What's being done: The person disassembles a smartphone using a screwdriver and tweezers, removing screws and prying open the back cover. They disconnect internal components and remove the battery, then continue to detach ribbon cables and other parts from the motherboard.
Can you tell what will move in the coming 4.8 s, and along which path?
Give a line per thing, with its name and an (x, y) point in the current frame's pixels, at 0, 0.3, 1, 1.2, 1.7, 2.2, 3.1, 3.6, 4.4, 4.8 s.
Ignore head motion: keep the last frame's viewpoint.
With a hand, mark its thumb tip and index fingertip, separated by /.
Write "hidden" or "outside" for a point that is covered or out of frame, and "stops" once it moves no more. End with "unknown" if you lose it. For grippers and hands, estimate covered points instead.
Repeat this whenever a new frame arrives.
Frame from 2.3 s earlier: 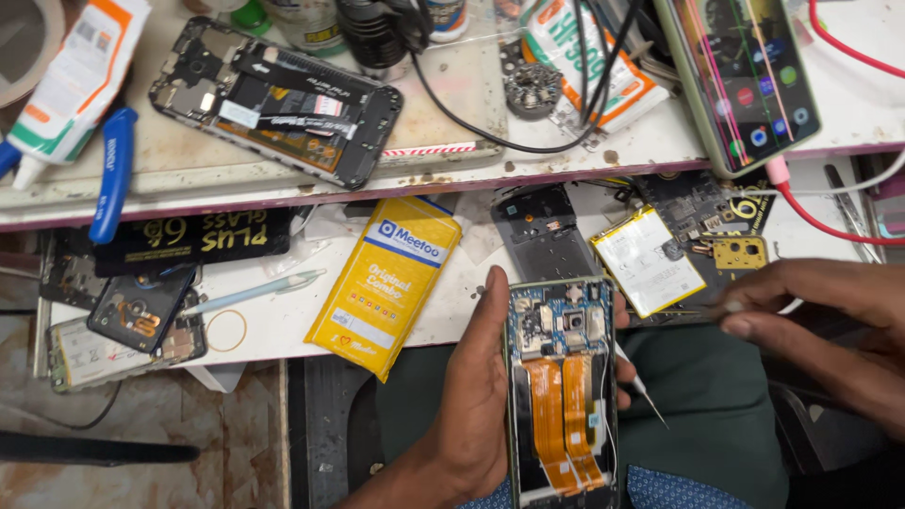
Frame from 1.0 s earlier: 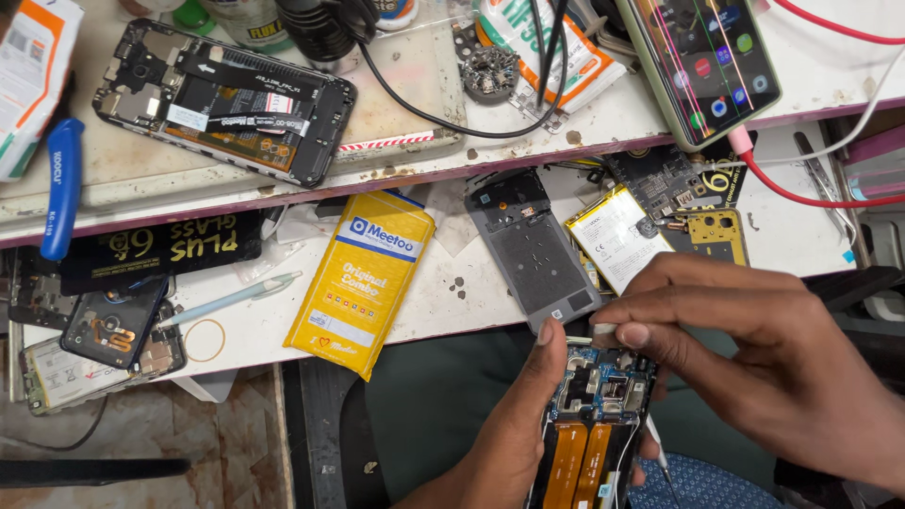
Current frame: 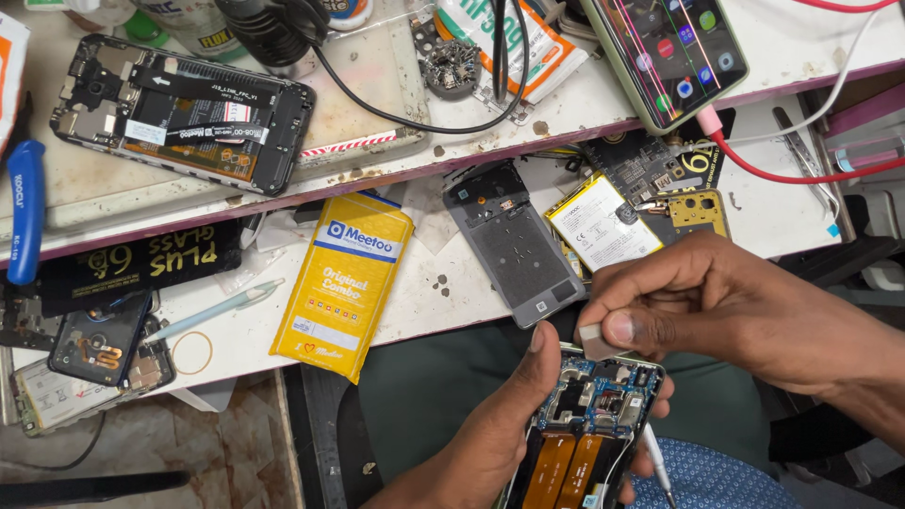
opened green smartphone with orange ribbon cables: (577, 455) (579, 455) (583, 452) (580, 445) (542, 400) (549, 396) (530, 400) (524, 394) (520, 408) (510, 406)
blue phone motherboard: (598, 396) (599, 396) (603, 395) (596, 382) (524, 337) (532, 334) (508, 338) (507, 321) (572, 358) (548, 419)
white precision screwdriver with red cap: (653, 447) (659, 447) (663, 448) (658, 433) (591, 338) (508, 278) (509, 270) (603, 353) (632, 401) (588, 357)
small flat metal pry blade: (598, 341) (599, 342) (599, 340) (590, 327) (607, 289) (593, 302) (583, 299) (594, 299) hidden hidden
left hand: (538, 327)/(652, 399) (536, 325)/(646, 404) (534, 325)/(649, 382) (529, 315)/(650, 363) (430, 314)/(569, 297) (447, 351)/(556, 288) (395, 323)/(551, 289) (411, 291)/(563, 286) (451, 347)/(552, 286) (369, 308)/(544, 276)
right hand: (610, 321)/(587, 330) (613, 322)/(591, 331) (610, 321)/(587, 328) (605, 313)/(581, 318) (619, 313)/(608, 283) (606, 323)/(602, 287) (605, 319)/(588, 313) (611, 313)/(600, 315) (621, 374)/(608, 335) (604, 418)/(593, 385)

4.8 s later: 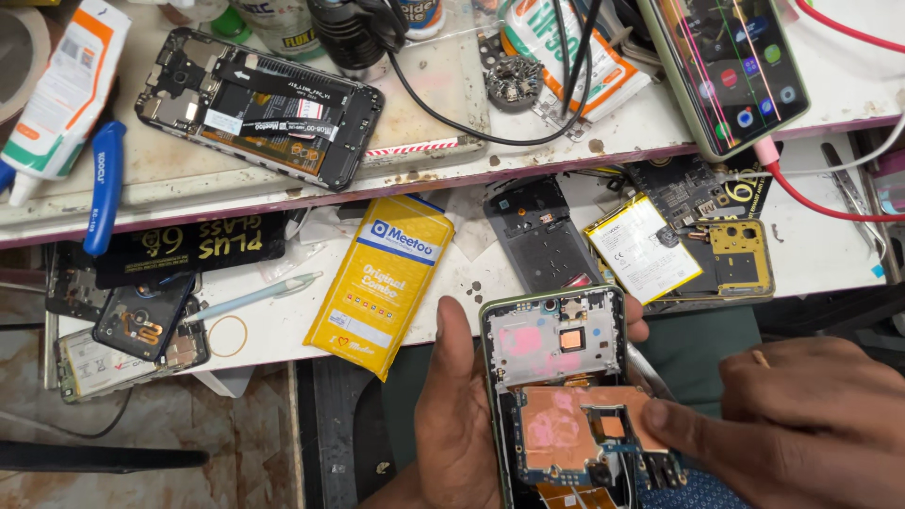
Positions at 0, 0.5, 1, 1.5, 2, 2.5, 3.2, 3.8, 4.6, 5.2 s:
opened green smartphone with orange ribbon cables: (563, 413) (555, 407) (562, 409) (570, 419) (565, 418) (565, 412) (562, 406) (560, 403) (555, 403) (543, 396)
blue phone motherboard: (594, 431) (588, 465) (625, 412) (600, 364) (579, 339) (587, 335) (585, 341) (583, 332) stops
white precision screwdriver with red cap: (645, 373) (637, 368) (635, 368) (665, 429) (653, 416) (648, 409) (635, 403) (636, 405) (628, 394) (623, 383)
left hand: (430, 305)/(603, 290) (441, 295)/(601, 313) (485, 303)/(610, 303) (511, 279)/(636, 339) (499, 274)/(634, 340) (506, 274)/(637, 342) (517, 277)/(619, 335) (508, 271)/(621, 344) (506, 275)/(619, 332) (504, 276)/(587, 311)
right hand: (650, 436)/(645, 402) (658, 474)/(683, 454) (691, 404)/(677, 360) (654, 383)/(658, 372) (644, 349)/(635, 365) (645, 349)/(639, 349) (673, 316)/(632, 318) (656, 330)/(640, 339) (647, 342)/(635, 346) (630, 355)/(619, 345)

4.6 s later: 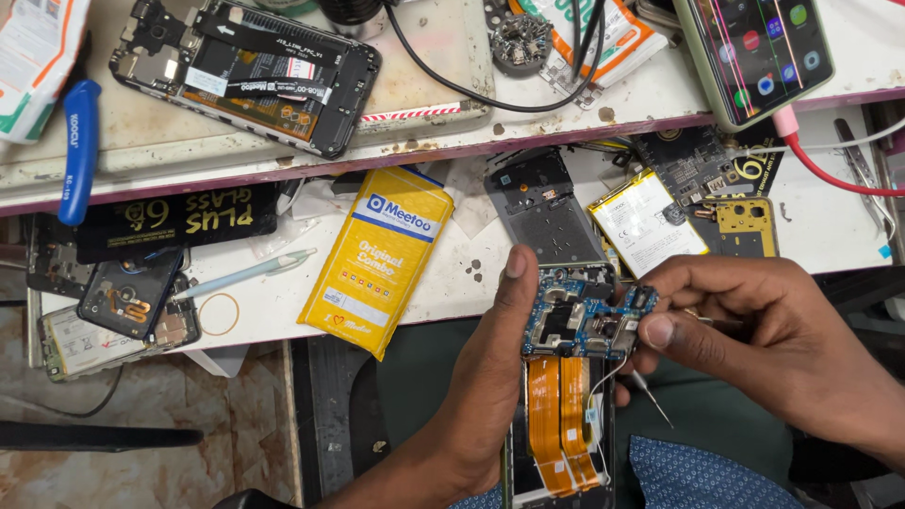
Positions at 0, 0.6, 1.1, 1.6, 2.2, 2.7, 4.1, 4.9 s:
opened green smartphone with orange ribbon cables: (561, 389) (549, 382) (556, 383) (554, 380) (544, 370) (549, 374) (539, 353) (546, 357)
blue phone motherboard: (587, 320) (583, 315) (584, 314) (586, 307) (576, 291) (586, 293) (567, 287) (578, 296)
white precision screwdriver with red cap: (639, 380) (633, 368) (640, 365) (643, 362) hidden hidden (526, 242) (540, 250)
left hand: (512, 255)/(628, 315) (510, 256)/(595, 293) (507, 258)/(602, 289) (513, 257)/(604, 283) (507, 261)/(582, 267) (509, 255)/(592, 273) (557, 296)/(562, 269) (575, 303)/(585, 280)
right hand: (655, 325)/(641, 329) (637, 339)/(626, 329) (650, 324)/(641, 330) (649, 330)/(636, 326) (645, 342)/(649, 305) (648, 308)/(637, 317) (636, 339)/(638, 341) (642, 316)/(641, 298)

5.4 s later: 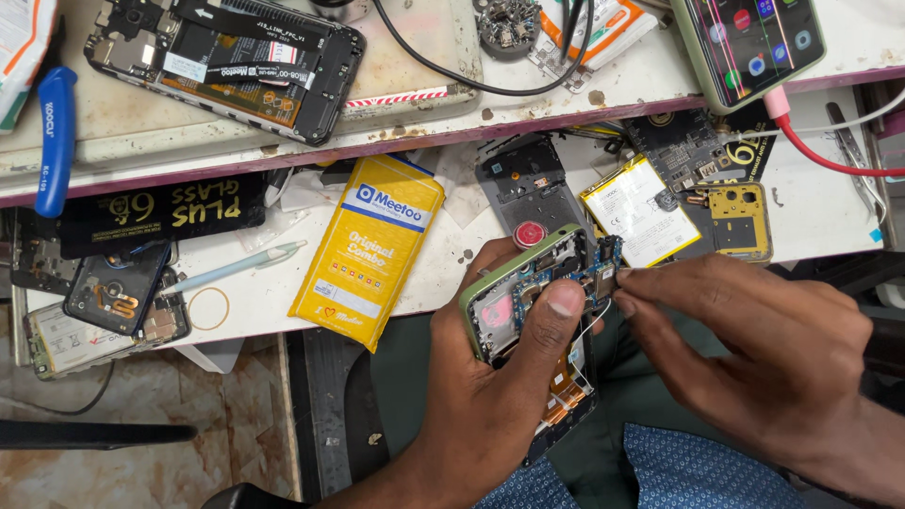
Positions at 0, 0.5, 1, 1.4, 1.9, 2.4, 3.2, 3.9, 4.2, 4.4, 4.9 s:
opened green smartphone with orange ribbon cables: (534, 346) (538, 348) (537, 369) (530, 371) (525, 373) (523, 369) (525, 350) (520, 344) (525, 348) stops
blue phone motherboard: (570, 281) (578, 277) (562, 287) (555, 288) (543, 287) (541, 284) (550, 264) (554, 266) (562, 269) stops
white precision screwdriver with red cap: (530, 235) (540, 242) hidden hidden hidden hidden hidden (509, 217) (516, 220) stops
left hand: (572, 288)/(579, 268) (581, 301)/(575, 278) (549, 270)/(573, 273) (551, 274)/(566, 279) (540, 268)/(555, 275) (534, 264)/(555, 267) (536, 257)/(561, 255) (547, 268)/(569, 267) (554, 274)/(569, 274) stops
right hand: (634, 300)/(633, 266) (647, 323)/(627, 285) (657, 306)/(625, 276) (640, 312)/(602, 276) (630, 313)/(595, 282) (633, 309)/(595, 275) (629, 304)/(625, 276) (628, 307)/(614, 274) (642, 314)/(616, 284) (658, 327)/(629, 289) (644, 296)/(636, 270)

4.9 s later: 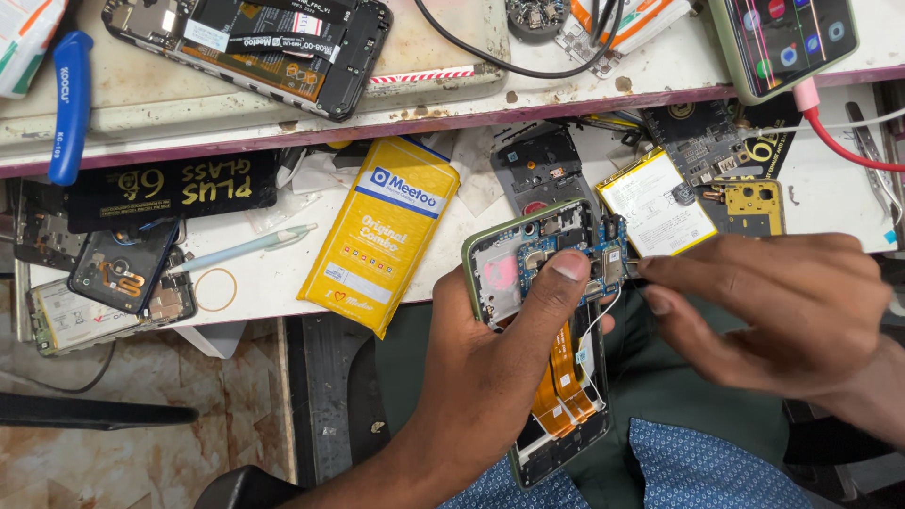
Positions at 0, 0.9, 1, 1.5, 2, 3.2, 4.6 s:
opened green smartphone with orange ribbon cables: (540, 341) (536, 336) (535, 336) (535, 335) (536, 334) (550, 336) (564, 316)
blue phone motherboard: (578, 262) (575, 257) (574, 257) (572, 257) (574, 256) (593, 269) (617, 278)
white precision screwdriver with red cap: (536, 209) (530, 205) (529, 206) (527, 204) (530, 203) (551, 210) (580, 226)
left hand: (572, 264)/(592, 268) (568, 266)/(585, 263) (570, 264)/(587, 265) (563, 263)/(578, 261) (564, 259)/(582, 264) (588, 274)/(597, 263) (613, 299)/(617, 261)
right hand: (659, 290)/(653, 263) (637, 299)/(640, 266) (637, 300)/(641, 267) (634, 308)/(642, 273) (638, 310)/(640, 286) (659, 296)/(654, 294) (663, 315)/(673, 309)

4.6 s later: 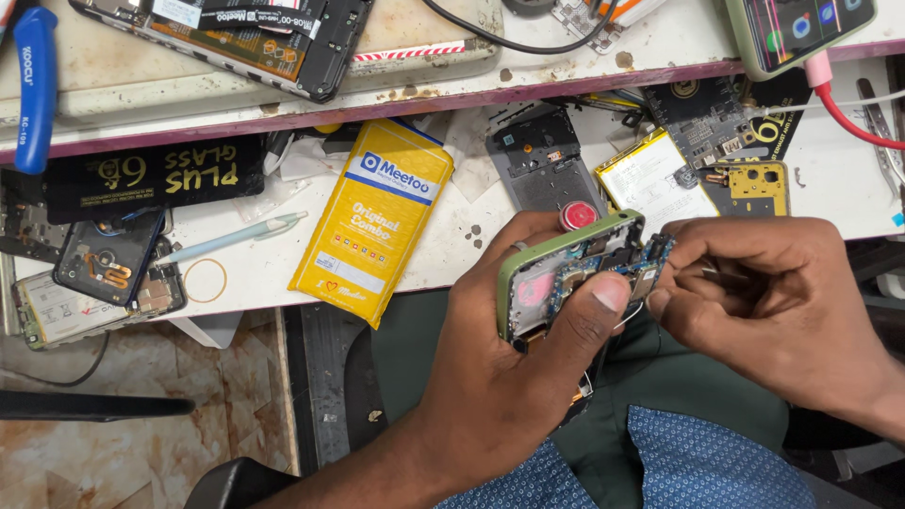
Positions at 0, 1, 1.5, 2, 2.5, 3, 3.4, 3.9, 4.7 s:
opened green smartphone with orange ribbon cables: (560, 311) (558, 348) (551, 347) (556, 348) (565, 354) (572, 348) (571, 353) (572, 359) (579, 367)
blue phone motherboard: (617, 269) (599, 274) (592, 270) (600, 269) (589, 276) (589, 254) (586, 262) (584, 271) (598, 283)
white precision screwdriver with red cap: (577, 215) (570, 209) hidden hidden hidden hidden hidden hidden (595, 226)
left hand: (612, 293)/(616, 251) (596, 268)/(609, 270) (581, 256)/(602, 259) (595, 259)/(607, 254) (480, 199)/(627, 265) (483, 197)/(627, 251) (488, 197)/(634, 260) (495, 207)/(635, 274) (556, 229)/(635, 258)
right hand: (664, 306)/(674, 300) (667, 295)/(671, 297) (658, 299)/(661, 295) (661, 264)/(647, 259) (655, 281)/(634, 275) (654, 271)/(644, 249) (654, 276)/(645, 254) (645, 282)/(652, 219) (656, 286)/(638, 241)

